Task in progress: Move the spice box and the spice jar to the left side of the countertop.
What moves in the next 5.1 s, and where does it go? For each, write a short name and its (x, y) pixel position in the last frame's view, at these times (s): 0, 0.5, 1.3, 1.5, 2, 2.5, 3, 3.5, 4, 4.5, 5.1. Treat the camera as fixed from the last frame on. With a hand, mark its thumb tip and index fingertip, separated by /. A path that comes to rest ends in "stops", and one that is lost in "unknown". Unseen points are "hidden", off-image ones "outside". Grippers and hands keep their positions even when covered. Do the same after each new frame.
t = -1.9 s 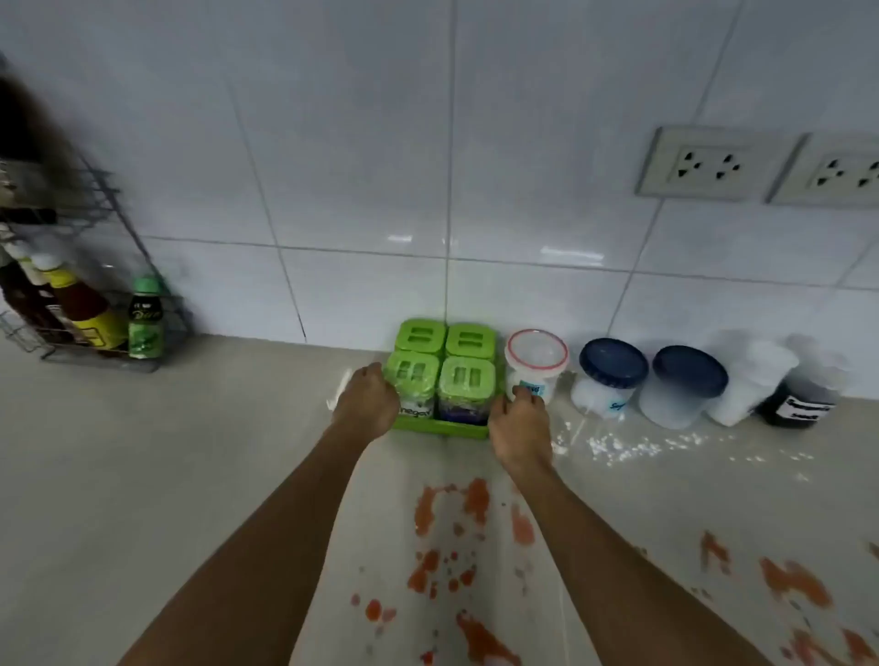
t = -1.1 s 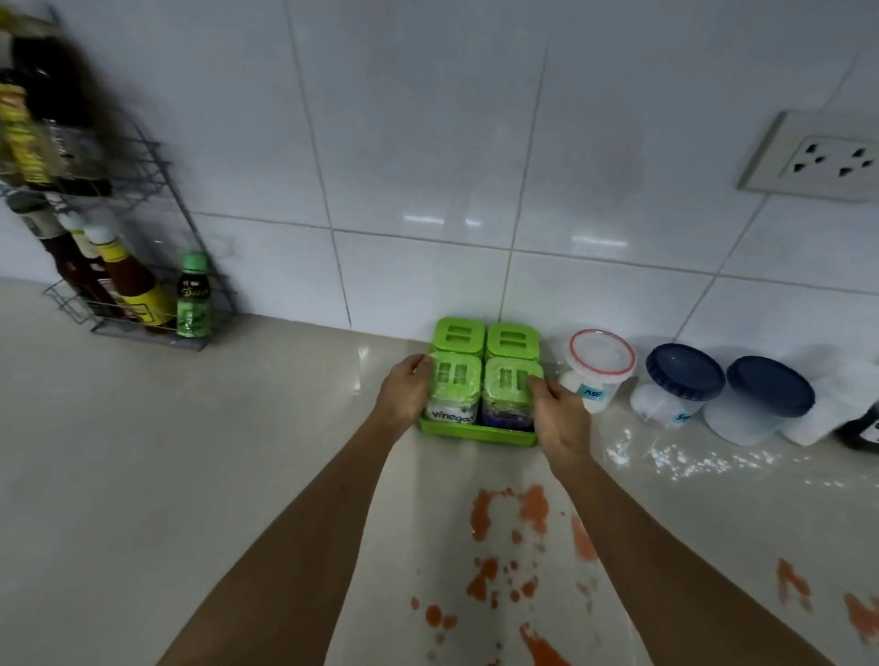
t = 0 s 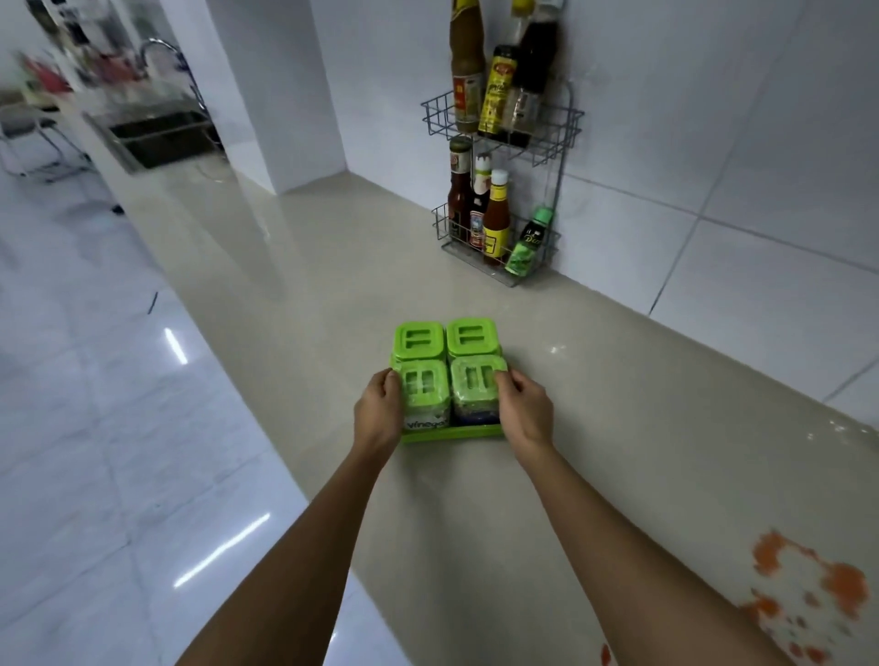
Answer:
clear jar with red-rimmed lid: outside outside outside outside outside (682, 377) (556, 374) (546, 367) stops
clear jar with dark blue lid: outside outside outside outside outside (807, 394) (610, 378) (612, 375) (626, 380) stops
left hand: (390, 374)/(401, 374) (493, 383)/(499, 358) outside outside outside (721, 401)/(690, 333) (576, 387)/(556, 333) (581, 384)/(553, 328) (857, 428)/(829, 356) outside outside
right hand: (499, 372)/(494, 390) (592, 376)/(600, 355) outside outside outside (798, 389)/(837, 348) (600, 375)/(627, 341) (612, 369)/(630, 335) outside outside outside

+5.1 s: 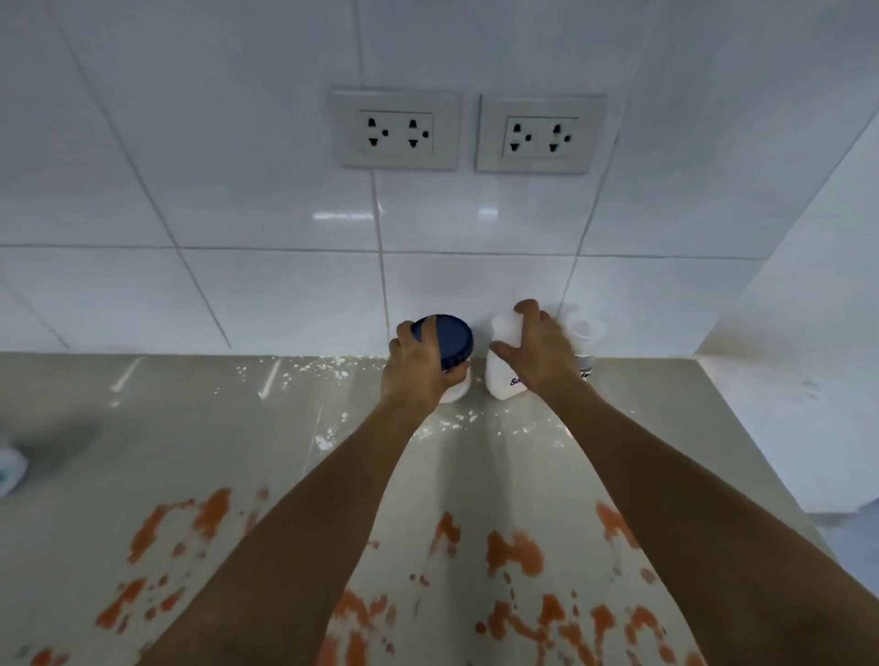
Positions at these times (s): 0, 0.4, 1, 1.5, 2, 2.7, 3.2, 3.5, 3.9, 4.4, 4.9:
clear jar with dark blue lid: (445, 356) (265, 356) outside outside outside stops
white salt bottle: (505, 357) (370, 358) outside outside outside stops
labeled dark sauce bottle with white cap: (582, 343) (582, 343) (582, 343) (582, 343) (582, 343) (582, 343) (582, 343) (568, 356) (562, 357) (269, 403) outside
left hand: (463, 364)/(428, 316) (274, 366)/(219, 315) outside outside outside (473, 402)/(449, 338) (551, 408)/(530, 353) (569, 401)/(546, 347) (564, 399)/(536, 353) (262, 457)/(237, 416) outside
right hand: (495, 343)/(518, 310) (342, 336)/(373, 291) outside outside outside (556, 363)/(567, 309) (582, 346)/(592, 298) (579, 345)/(578, 309) (558, 343)/(568, 314) (237, 386)/(249, 337) outside

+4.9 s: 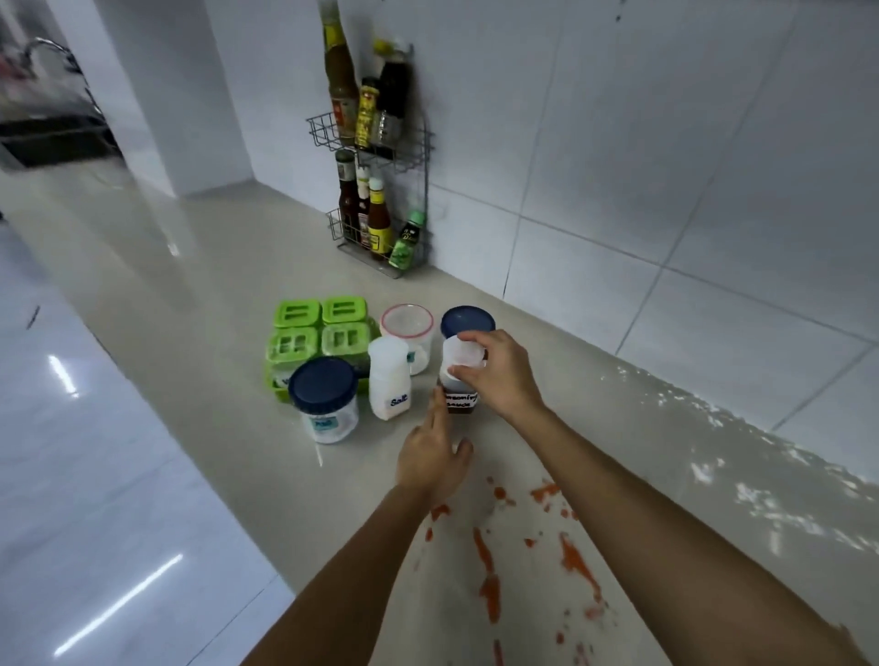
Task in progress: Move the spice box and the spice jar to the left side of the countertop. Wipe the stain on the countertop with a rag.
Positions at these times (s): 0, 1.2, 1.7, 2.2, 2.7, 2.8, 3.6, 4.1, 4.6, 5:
dark red rag: hidden outside outside outside outside outside (465, 573) (408, 563) (426, 551) (445, 596)
left hand: (466, 437)/(438, 381) (604, 569)/(609, 519) outside outside outside outside (427, 551)/(435, 521) (349, 525)/(357, 498) (334, 551)/(340, 499) (348, 567)/(352, 507)
right hand: (450, 372)/(459, 338) (728, 583)/(742, 532) outside outside outside outside (484, 609)/(472, 536) (360, 593)/(393, 536) (385, 552)/(392, 507) (399, 595)/(411, 538)

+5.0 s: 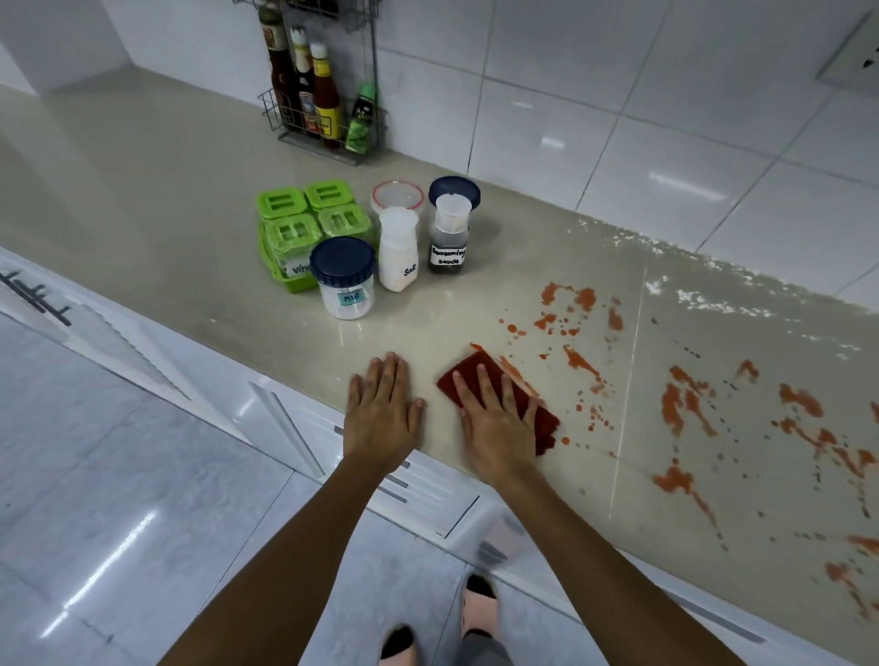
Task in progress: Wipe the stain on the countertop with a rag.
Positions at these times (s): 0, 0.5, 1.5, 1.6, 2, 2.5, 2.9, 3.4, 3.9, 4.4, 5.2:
dark red rag: (497, 400) (528, 376) (505, 348) (518, 346) (491, 376) (509, 412) (557, 413) (572, 404) (567, 383) (555, 376) (580, 362)
left hand: (419, 396)/(399, 360) (439, 388)/(417, 349) (431, 386)/(418, 350) (430, 387)/(418, 351) (414, 389)/(402, 353) (413, 391)/(403, 356) (410, 390)/(402, 353) (459, 397)/(447, 358) (460, 397)/(448, 358) (474, 376)/(461, 340) (479, 370)/(464, 333)
right hand: (461, 409)/(459, 369) (498, 380)/(492, 345) (477, 353)/(468, 323) (490, 351)/(484, 323) (459, 383)/(455, 350) (476, 412)/(474, 377) (524, 411)/(525, 375) (542, 401)/(543, 367) (535, 381)/(535, 348) (525, 375)/(521, 346) (550, 360)/(547, 331)

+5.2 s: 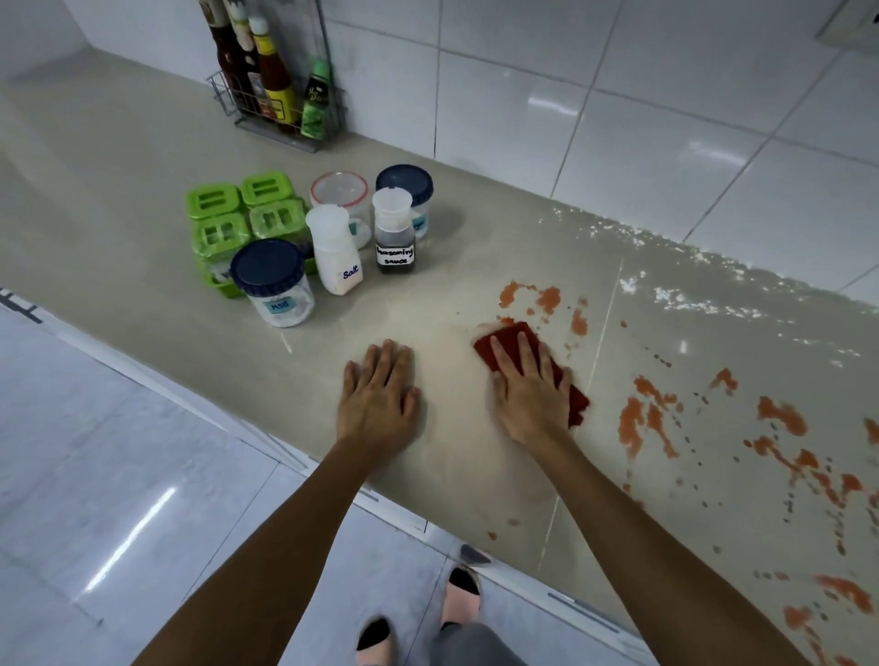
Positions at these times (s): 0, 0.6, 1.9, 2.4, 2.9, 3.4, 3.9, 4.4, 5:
dark red rag: (532, 373) (545, 353) (528, 340) (578, 321) (589, 316) (569, 288) (587, 339) (595, 383) (593, 420)
left hand: (414, 385)/(404, 342) (431, 359)/(420, 321) (463, 321)/(458, 289) (463, 325)/(458, 291) (509, 325)/(504, 291) (511, 326)/(505, 288) (510, 327)/(504, 292) (507, 352)/(506, 314) (502, 355)/(502, 316)
right hand: (498, 371)/(498, 338) (515, 349)/(516, 316) (498, 334)/(503, 301) (550, 310)/(561, 283) (561, 305)/(572, 279) (542, 281)/(549, 257) (557, 327)/(568, 298) (563, 369)/(579, 339) (557, 405)/(577, 373)

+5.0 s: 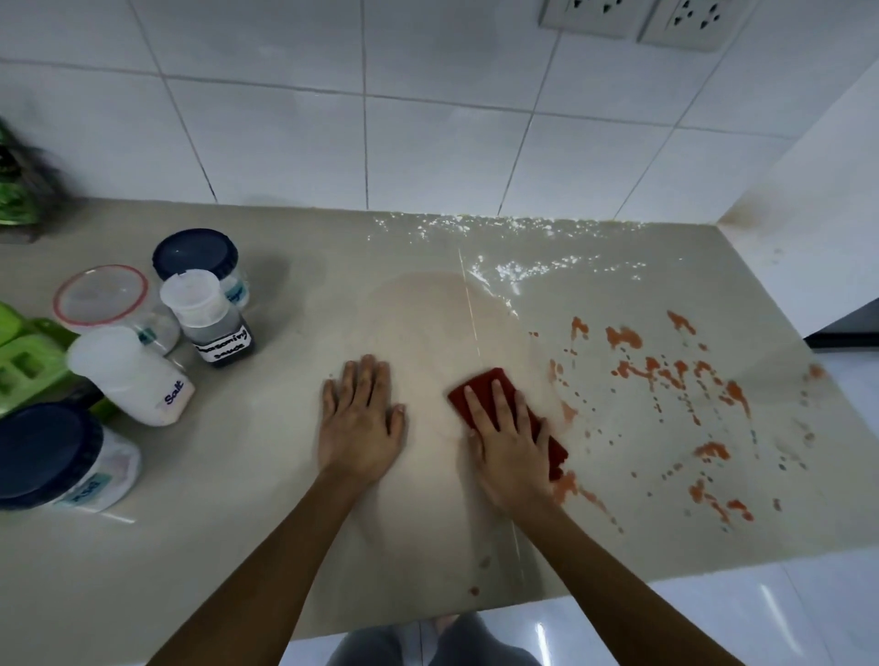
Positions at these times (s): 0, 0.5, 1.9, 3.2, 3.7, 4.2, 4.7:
dark red rag: (507, 423) (526, 438) (496, 482) (488, 516) (540, 527) (580, 539) (633, 524)
left hand: (400, 403)/(380, 359) (406, 456)/(387, 411) (410, 513)/(382, 463) (379, 538)/(359, 488) (372, 540)/(362, 474) (369, 541)/(368, 487) (501, 502)/(479, 450)
right hand: (471, 425)/(474, 385) (492, 436)/(495, 396) (463, 503)/(446, 457) (449, 530)/(446, 475) (504, 516)/(509, 465) (550, 543)/(545, 478) (604, 535)/(589, 477)

